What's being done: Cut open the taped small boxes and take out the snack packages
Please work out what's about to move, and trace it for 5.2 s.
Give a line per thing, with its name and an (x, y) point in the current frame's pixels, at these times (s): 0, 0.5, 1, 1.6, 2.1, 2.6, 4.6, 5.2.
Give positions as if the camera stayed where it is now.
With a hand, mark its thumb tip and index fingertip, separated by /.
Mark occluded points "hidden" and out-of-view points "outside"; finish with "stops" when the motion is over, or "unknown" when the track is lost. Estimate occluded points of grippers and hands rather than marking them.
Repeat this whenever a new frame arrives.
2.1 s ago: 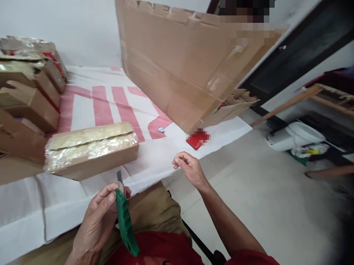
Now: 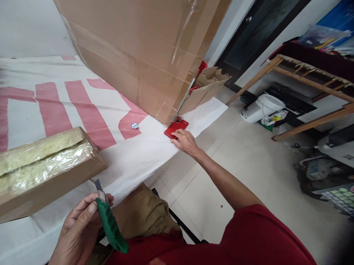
green utility knife: (110, 222) (109, 220) (98, 214) (90, 206) (86, 162) (32, 155) hidden (125, 113)
small yellow-taped cardboard box: (47, 173) (47, 173) (47, 173) (47, 173) (56, 162) (63, 161) stops
left hand: (96, 200)/(100, 196) (92, 198)/(97, 196) (81, 204)/(82, 198) (54, 215)/(64, 202) outside outside outside outside

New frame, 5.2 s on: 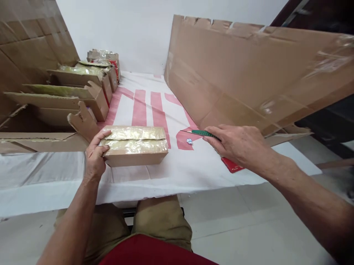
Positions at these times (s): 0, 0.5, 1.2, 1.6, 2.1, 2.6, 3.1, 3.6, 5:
green utility knife: (206, 134) (188, 158) (195, 162) stops
small yellow-taped cardboard box: (136, 145) (134, 146) (137, 143) (137, 142) (136, 147) (139, 145) (135, 148) (138, 149) (147, 139)
pastel soft pack with white lid: hidden hidden hidden (133, 144) (133, 144) (133, 144) (133, 144) (128, 146) (79, 177)
left hand: (106, 146)/(108, 133) (106, 146)/(101, 139) (108, 148)/(99, 142) (97, 152)/(97, 149) (108, 162)/(117, 151) (123, 151)/(120, 143) (110, 150)/(93, 139) (112, 151)/(98, 139) (50, 208)/(54, 142)
right hand: (203, 136)/(203, 136) (190, 160)/(190, 155) (160, 116)/(157, 121) (156, 118)/(155, 117) (155, 144)/(152, 144) (160, 138)/(167, 141) (171, 138)/(171, 142) (141, 149)/(126, 140) (99, 168)/(80, 134)

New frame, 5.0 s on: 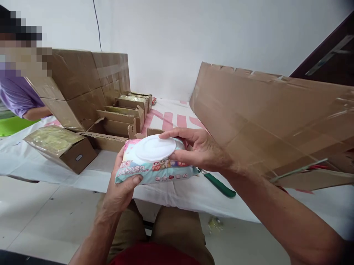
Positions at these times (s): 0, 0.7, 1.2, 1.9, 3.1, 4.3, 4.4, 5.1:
small yellow-taped cardboard box: (155, 133) (155, 133) (155, 133) (155, 133) (155, 133) (131, 177) (123, 174) (95, 161)
pastel soft pack with white lid: (155, 160) (137, 120) (132, 76) (81, 120) (107, 147) stops
left hand: (141, 172)/(132, 141) (113, 127)/(107, 118) (102, 77)/(98, 74) (55, 132)/(51, 121) (109, 172)/(102, 162) (100, 201)/(97, 210) unknown
right hand: (170, 155)/(159, 138) (150, 144)/(167, 105) (148, 96)/(165, 64) (97, 146)/(125, 104) (122, 181)/(119, 167) unknown

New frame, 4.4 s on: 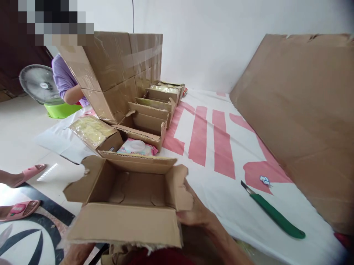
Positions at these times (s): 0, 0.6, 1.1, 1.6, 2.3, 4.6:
small yellow-taped cardboard box: (158, 197) (118, 172) (132, 159) (139, 144) (148, 131) (149, 127)
small blue-edged white label: hidden (173, 166) (173, 166) (173, 166) (173, 166) (296, 197)

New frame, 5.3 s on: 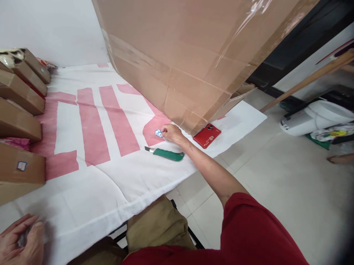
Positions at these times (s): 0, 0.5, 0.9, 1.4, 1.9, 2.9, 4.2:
green utility knife: (166, 154) (166, 154) (166, 154) (166, 154) (166, 154) (166, 154) (63, 169)
small yellow-taped cardboard box: hidden hidden hidden outside outside (78, 177) (65, 184)
right hand: (162, 135)/(161, 133) (165, 125)/(164, 127) (97, 172)/(102, 171) outside (21, 252)/outside (137, 154)/(130, 149) (66, 169)/(73, 163)

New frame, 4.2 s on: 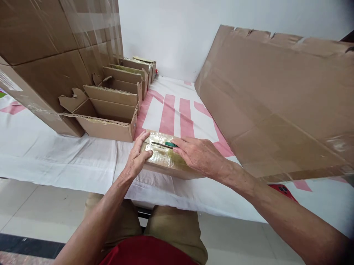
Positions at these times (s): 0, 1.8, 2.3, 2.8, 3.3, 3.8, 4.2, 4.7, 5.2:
green utility knife: (171, 146) (175, 146) (196, 152) (206, 169) (213, 181) (224, 193) stops
small yellow-taped cardboard box: (169, 155) (171, 156) (175, 156) (176, 157) (181, 159) (185, 164) (179, 167) (176, 165) (178, 159)
left hand: (151, 151)/(149, 133) (150, 152)/(148, 134) (149, 152)/(147, 134) (149, 151)/(145, 134) (152, 156)/(143, 146) (149, 159)/(144, 159) (148, 164)/(142, 164) (139, 160)/(141, 163) (144, 163)/(155, 156)
right hand: (175, 147)/(172, 145) (190, 149)/(188, 154) (200, 150)/(213, 159) unknown

